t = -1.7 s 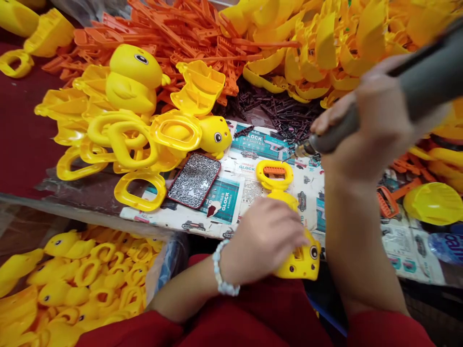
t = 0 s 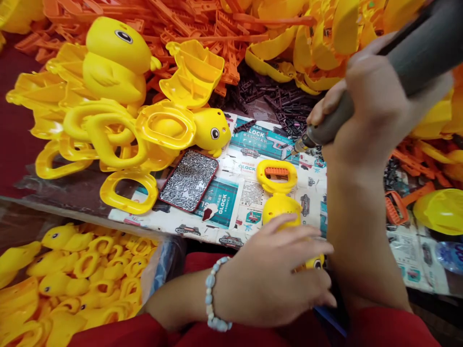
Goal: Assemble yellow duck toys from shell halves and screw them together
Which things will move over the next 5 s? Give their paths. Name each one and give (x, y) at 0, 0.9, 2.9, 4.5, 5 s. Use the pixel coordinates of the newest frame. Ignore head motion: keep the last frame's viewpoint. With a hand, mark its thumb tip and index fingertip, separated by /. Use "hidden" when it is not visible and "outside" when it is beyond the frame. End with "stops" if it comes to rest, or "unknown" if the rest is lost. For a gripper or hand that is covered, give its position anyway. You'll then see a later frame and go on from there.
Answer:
grey electric screwdriver: (391, 77) (365, 77) (432, 134) hidden hidden
assembled yellow duck toy: (284, 217) (281, 222) (290, 230) (284, 248) (284, 248)
left hand: (340, 297)/(319, 282) (349, 318)/(322, 296) outside/(334, 288) (242, 210)/(245, 210) (272, 251)/(266, 244)
right hand: (354, 56)/(354, 72) (314, 88)/(323, 99) (435, 117)/(440, 117) unknown

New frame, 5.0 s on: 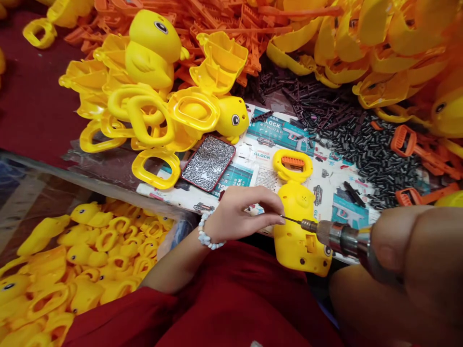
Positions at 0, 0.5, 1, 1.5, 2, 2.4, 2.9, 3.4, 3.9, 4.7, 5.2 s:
grey electric screwdriver: hidden hidden (373, 83) outside hidden hidden hidden outside stops
assembled yellow duck toy: (298, 222) (296, 209) (296, 203) (300, 211) (251, 186) outside outside stops
hollow yellow duck shell half: outside outside outside outside outside outside (148, 150) (270, 203) (274, 212) (280, 211) (278, 208)
left hand: (288, 222)/(283, 216) (340, 310)/(332, 263) (340, 282)/(330, 258) (311, 274)/(326, 234) (268, 268)/(277, 284) (6, 48)/outside unknown

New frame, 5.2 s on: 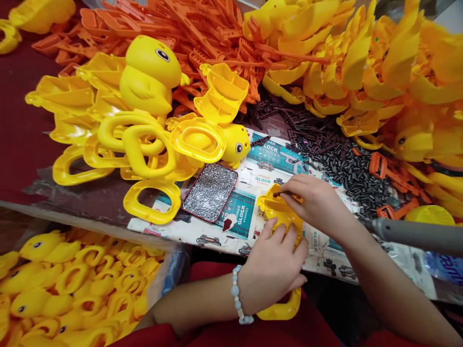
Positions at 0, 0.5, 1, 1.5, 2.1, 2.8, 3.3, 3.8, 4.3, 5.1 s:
hollow yellow duck shell half: (281, 231) (281, 232) (280, 231) (288, 246) (296, 252) (296, 252) (287, 250) (287, 250) (287, 257) (296, 262)
orange plastic lever with grip: hidden hidden hidden hidden hidden (316, 277) (310, 265) (309, 266) (294, 274) (306, 282)
small dark plastic link: (259, 142) (259, 143) (302, 200) (301, 202) (310, 214) stops
left hand: (305, 278)/(303, 241) (304, 278)/(304, 242) (304, 277)/(304, 240) (278, 216)/(282, 202) (241, 22)/(235, 24) (296, 232)/(294, 233) (282, 207)/(295, 192) (289, 210)/(292, 194) (291, 210)/(283, 207) (293, 210)/(285, 208)
right hand: (285, 193)/(283, 198) (272, 141)/(265, 138) (309, 199)/(306, 201) (308, 204)/(305, 192) (332, 205)/(323, 199) (330, 304)/(318, 273) (319, 273)/(305, 246) (318, 272)/(301, 245) (306, 277)/(300, 283) (327, 243)/(321, 246)

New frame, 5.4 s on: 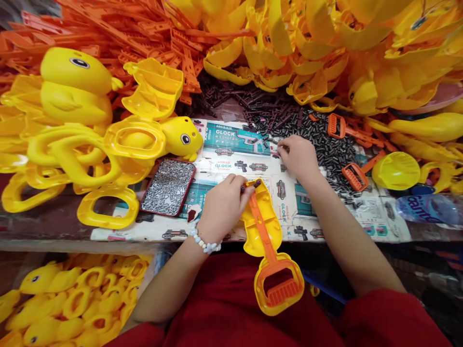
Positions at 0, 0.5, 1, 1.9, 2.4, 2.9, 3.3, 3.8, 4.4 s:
hollow yellow duck shell half: (263, 234) (266, 233) (267, 236) (269, 232) (270, 236) (272, 237) (275, 235) (275, 235) (272, 232)
orange plastic lever with grip: (269, 251) (269, 248) (270, 249) (281, 269) (276, 253) (279, 252) (281, 250) (281, 249) (280, 271)
small metal spring: hidden (263, 180) (257, 210) (250, 200) (257, 205) (258, 205) (271, 218) (262, 213) (253, 203)
left hand: (249, 188)/(245, 188) (250, 188)/(245, 187) (252, 187)/(246, 187) (242, 205)/(243, 195) (250, 206)/(248, 193) (249, 203)/(247, 193) (257, 200)/(246, 193) (257, 202)/(248, 195) (252, 214)/(252, 204)
right hand: (282, 149)/(279, 149) (267, 174)/(266, 173) (261, 210)/(258, 214) (255, 202)/(252, 204) (261, 207)/(260, 203) (262, 207)/(261, 207) (273, 216)/(271, 221) (270, 212)/(268, 217) (260, 205)/(256, 206)

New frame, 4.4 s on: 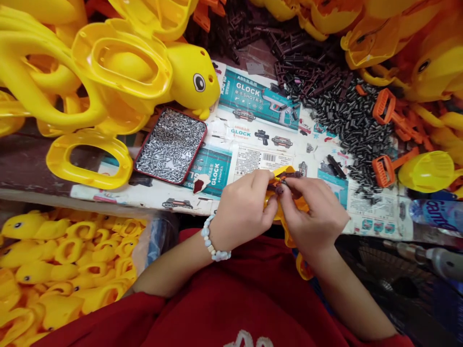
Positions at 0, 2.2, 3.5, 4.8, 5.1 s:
hollow yellow duck shell half: (291, 217) (263, 161) (295, 162) (206, 294) (200, 307)
yellow duck shell half with eye: hidden hidden (315, 194) (155, 230) (159, 252)
orange plastic lever with grip: (304, 262) (243, 171) hidden hidden hidden
left hand: (274, 195)/(274, 184) (223, 186)/(210, 163) (246, 236)/(262, 211) unknown

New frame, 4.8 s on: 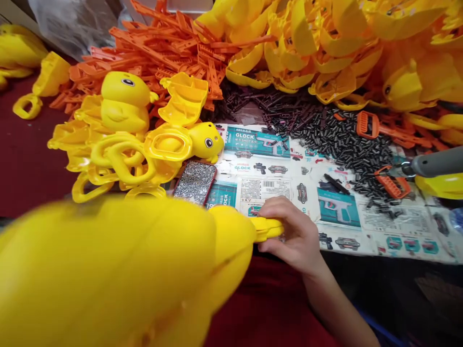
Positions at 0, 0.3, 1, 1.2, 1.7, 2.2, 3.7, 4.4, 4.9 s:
hollow yellow duck shell half: (210, 284) (209, 301) (283, 292) (285, 292) (287, 292) (285, 290) hidden hidden hidden
yellow duck shell half with eye: (181, 241) (184, 259) (257, 292) (259, 290) (262, 290) (259, 290) (276, 220) (267, 220) (264, 218)
orange plastic lever with grip: hidden hidden hidden hidden hidden hidden (312, 219) (307, 213) (303, 210)
right hand: (258, 247)/(260, 217) (256, 246)/(265, 206) (277, 227)/(262, 200) (279, 208)/(270, 200) (294, 197)/(276, 206) (296, 212)/(284, 202) (317, 188)/(323, 197) (246, 240)/(253, 201) (246, 240)/(253, 202)

